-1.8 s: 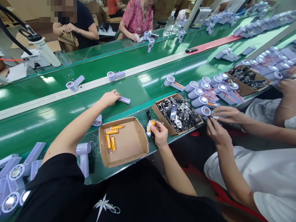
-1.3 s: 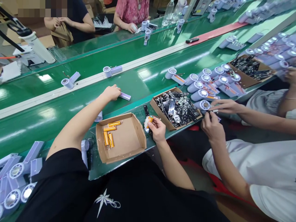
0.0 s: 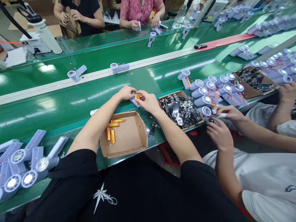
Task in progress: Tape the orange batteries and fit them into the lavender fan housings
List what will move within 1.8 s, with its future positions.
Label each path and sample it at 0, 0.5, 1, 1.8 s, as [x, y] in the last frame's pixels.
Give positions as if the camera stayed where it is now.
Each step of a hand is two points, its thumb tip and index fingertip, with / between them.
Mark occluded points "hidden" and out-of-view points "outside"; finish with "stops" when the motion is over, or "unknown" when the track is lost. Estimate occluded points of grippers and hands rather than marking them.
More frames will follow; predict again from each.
lavender fan housing: [135, 101] [136, 100] [136, 99] [131, 91]
left hand: [133, 96]/[137, 94] [135, 95]/[139, 93] [138, 94]/[141, 93] [80, 140]/[84, 133]

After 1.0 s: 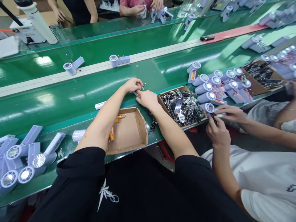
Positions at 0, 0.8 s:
lavender fan housing: [137, 93] [132, 84]
left hand: [140, 88]/[143, 87] [79, 135]/[83, 128]
right hand: [138, 96]/[137, 92] [131, 94]/[131, 89]

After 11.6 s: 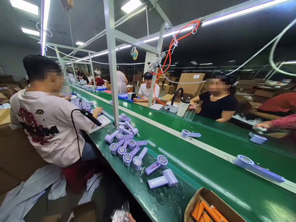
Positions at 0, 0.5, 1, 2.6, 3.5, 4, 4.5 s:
shallow cardboard battery tray: [213, 211] [213, 211] [213, 211] [213, 211] outside outside outside
white tape roll: hidden outside outside [165, 216] outside outside outside

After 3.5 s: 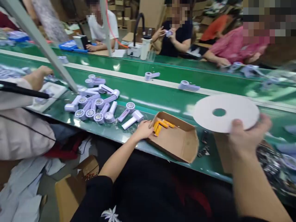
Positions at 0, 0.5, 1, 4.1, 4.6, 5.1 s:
shallow cardboard battery tray: [173, 137] [138, 157] [110, 173] hidden hidden outside
white tape roll: [225, 113] [171, 131] [171, 131] [171, 131] [171, 131] hidden
pair of lavender fan housings: hidden hidden [109, 94] [117, 83] [141, 121] [150, 132]
right hand: [227, 116]/[252, 110] [189, 124]/[191, 119] [113, 97]/[116, 90] [122, 91]/[122, 82] [156, 120]/[150, 114] [46, 161]/[44, 161]

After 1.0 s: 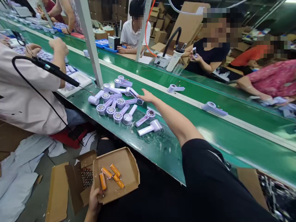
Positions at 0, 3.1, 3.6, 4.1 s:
shallow cardboard battery tray: [116, 175] hidden hidden outside
pair of lavender fan housings: [133, 95] [146, 87] [164, 132] [173, 147]
right hand: [136, 99]/[140, 93] [146, 96]/[149, 87] [178, 135]/[173, 127] [71, 145]/[68, 143]

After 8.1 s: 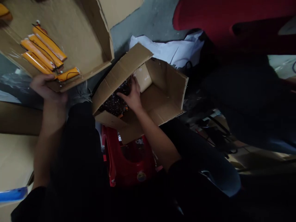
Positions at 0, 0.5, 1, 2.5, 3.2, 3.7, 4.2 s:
shallow cardboard battery tray: hidden hidden [68, 23] [74, 22] [75, 38] [57, 10] [57, 10]
cardboard battery carton with flaps: [139, 93] [139, 93] [139, 93] [139, 93] [139, 93] [145, 100] [145, 102]
handful of orange batteries: hidden hidden hidden hidden hidden [149, 92] [86, 43]
right hand: [118, 91]/[129, 78] [115, 81]/[124, 73] [124, 79]/[126, 78] [122, 90]/[124, 85] [122, 86]/[125, 87] [144, 95]/[146, 94] [94, 65]/[104, 27]

